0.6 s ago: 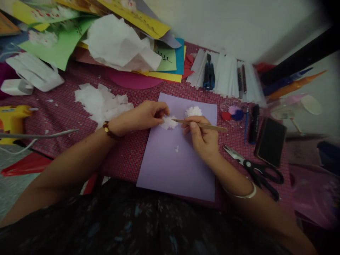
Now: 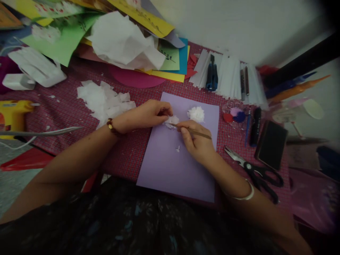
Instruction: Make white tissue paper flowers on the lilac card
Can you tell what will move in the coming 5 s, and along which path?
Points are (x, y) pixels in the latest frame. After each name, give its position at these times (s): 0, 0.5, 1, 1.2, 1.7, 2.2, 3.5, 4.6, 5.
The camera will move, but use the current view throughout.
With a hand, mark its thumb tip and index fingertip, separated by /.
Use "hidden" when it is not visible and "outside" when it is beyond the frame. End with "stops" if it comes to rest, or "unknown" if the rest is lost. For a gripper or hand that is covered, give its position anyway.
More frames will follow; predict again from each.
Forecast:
flat wooden stick: (192, 131) (179, 139) (209, 123) (205, 120) (203, 120) (203, 122) (204, 127) (210, 124) (211, 124)
small white tissue square: hidden hidden hidden hidden (131, 120) (134, 115) (167, 104) (172, 122) (176, 122)
left hand: (166, 118)/(171, 118) (155, 111)/(161, 111) (163, 117)/(165, 118) (162, 113)/(162, 115) (132, 119)/(128, 120) (135, 114)/(135, 118) (171, 105)/(166, 100) (168, 121)/(168, 123) (173, 121)/(172, 123)
right hand: (181, 130)/(175, 127) (176, 135)/(170, 135) (202, 118)/(194, 121) (206, 113)/(197, 119) (198, 116)/(191, 120) (197, 118)/(192, 122) (196, 123)/(186, 126) (203, 119)/(193, 121) (205, 118)/(194, 122)

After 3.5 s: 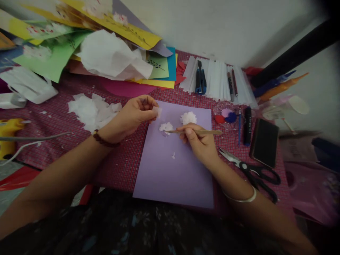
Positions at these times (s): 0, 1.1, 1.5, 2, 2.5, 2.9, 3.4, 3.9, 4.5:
flat wooden stick: (194, 132) (199, 129) (201, 129) (190, 134) (185, 140) (196, 127) (195, 126) (200, 129) (194, 130)
small white tissue square: (157, 112) (165, 128) (168, 129) (168, 129) hidden hidden hidden hidden hidden
small white tissue square: hidden hidden hidden hidden hidden hidden hidden (149, 116) (156, 121)
left hand: (161, 113)/(156, 108) (161, 128)/(161, 129) (165, 128)/(165, 130) (165, 127)/(166, 129) (161, 120)/(162, 122) (149, 109)/(151, 111) (120, 106)/(118, 107) (151, 111)/(146, 111) (159, 117)/(155, 117)
right hand: (186, 129)/(178, 132) (193, 124)/(183, 127) (194, 124)/(185, 128) (180, 131)/(173, 134) (175, 136)/(171, 138) (192, 121)/(186, 127) (189, 122)/(183, 128) (191, 125)/(185, 130) (186, 127)/(181, 131)

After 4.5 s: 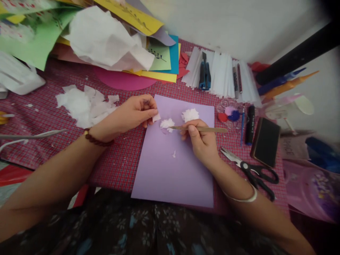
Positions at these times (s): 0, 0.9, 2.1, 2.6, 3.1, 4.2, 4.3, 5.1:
flat wooden stick: (198, 129) (204, 128) (212, 128) (195, 134) (182, 140) (205, 127) (201, 129) (202, 128)
small white tissue square: (156, 118) (156, 117) (170, 127) (169, 127) hidden hidden hidden hidden
small white tissue square: hidden hidden hidden hidden hidden (149, 107) (159, 118) (159, 107)
left hand: (160, 113)/(155, 113) (159, 115)/(156, 111) (166, 125)/(167, 129) (166, 116)/(170, 117) (157, 113)/(164, 114) (147, 108)/(144, 111) (157, 118)/(154, 121) (163, 111)/(151, 114)
right hand: (189, 126)/(183, 129) (195, 124)/(188, 129) (204, 122)/(194, 128) (184, 132)/(179, 135) (178, 140)/(174, 141) (193, 123)/(187, 125) (190, 125)/(185, 126) (191, 126)/(185, 123)

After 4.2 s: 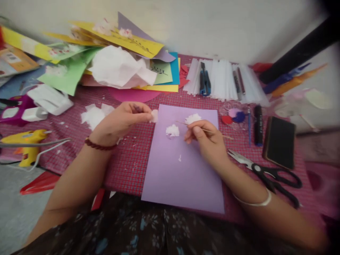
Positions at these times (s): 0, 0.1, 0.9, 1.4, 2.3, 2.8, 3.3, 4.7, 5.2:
flat wooden stick: (206, 130) (202, 132) (203, 131) (195, 137) (202, 135) (195, 140) (185, 145) (195, 140) (186, 155)
small white tissue square: (154, 116) (163, 125) (163, 116) (156, 118) (171, 131) (172, 131) hidden hidden hidden
left hand: (152, 117)/(150, 120) (161, 125)/(159, 128) (166, 119)/(156, 122) (158, 116)/(156, 117) (166, 132)/(171, 126) (164, 132)/(171, 128) (163, 129)/(169, 127) (152, 116)/(152, 118) (165, 134)/(169, 134)
right hand: (194, 127)/(189, 129) (191, 129)/(187, 130) (192, 130)/(188, 128) (186, 136)/(180, 137) (195, 132)/(185, 133) (185, 138)/(178, 139) (180, 145)/(173, 144) (185, 138)/(180, 140) (178, 148)/(174, 148)

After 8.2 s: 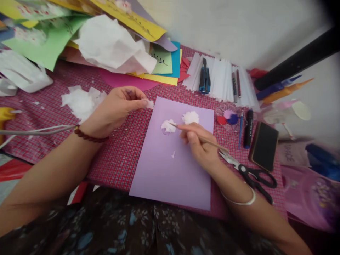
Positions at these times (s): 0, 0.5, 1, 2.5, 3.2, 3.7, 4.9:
flat wooden stick: (200, 137) (187, 143) (190, 138) (192, 145) (197, 131) (201, 130) (203, 129)
small white tissue square: (149, 104) (156, 116) (163, 129) hidden hidden hidden hidden
small white tissue square: hidden hidden hidden hidden (124, 115) (144, 112) (161, 128)
left hand: (151, 104)/(145, 104) (156, 115)/(155, 112) (160, 126)/(163, 127) (157, 118)/(164, 116) (125, 115)/(120, 111) (147, 110)/(143, 111) (161, 127)/(162, 123)
right hand: (188, 133)/(177, 130) (175, 138)/(167, 136) (179, 135)/(171, 134) (179, 139)/(172, 138) (190, 126)/(181, 131) (192, 125)/(184, 129) (196, 123)/(186, 130)

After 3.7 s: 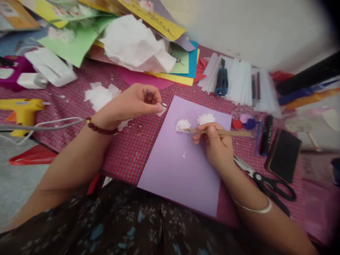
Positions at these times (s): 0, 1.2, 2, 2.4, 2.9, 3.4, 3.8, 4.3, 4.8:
flat wooden stick: (219, 132) (221, 132) (224, 133) (219, 137) (212, 138) (229, 133) (220, 130) (218, 131) (222, 130)
small white tissue square: (161, 110) (175, 127) (182, 130) (184, 131) hidden hidden hidden hidden hidden
left hand: (164, 109)/(159, 109) (176, 127)/(176, 123) (179, 126)/(179, 128) (181, 127)/(180, 129) (181, 120)/(183, 116) (178, 120)/(181, 117) (167, 116)/(172, 118) (132, 91)/(128, 91) (177, 115)/(173, 117)
right hand: (210, 127)/(199, 130) (214, 125)/(201, 131) (214, 127)/(203, 132) (209, 130)/(199, 136) (199, 133)/(192, 136) (216, 126)/(205, 132) (209, 125)/(202, 131) (207, 126)/(199, 131) (212, 123)/(202, 130)

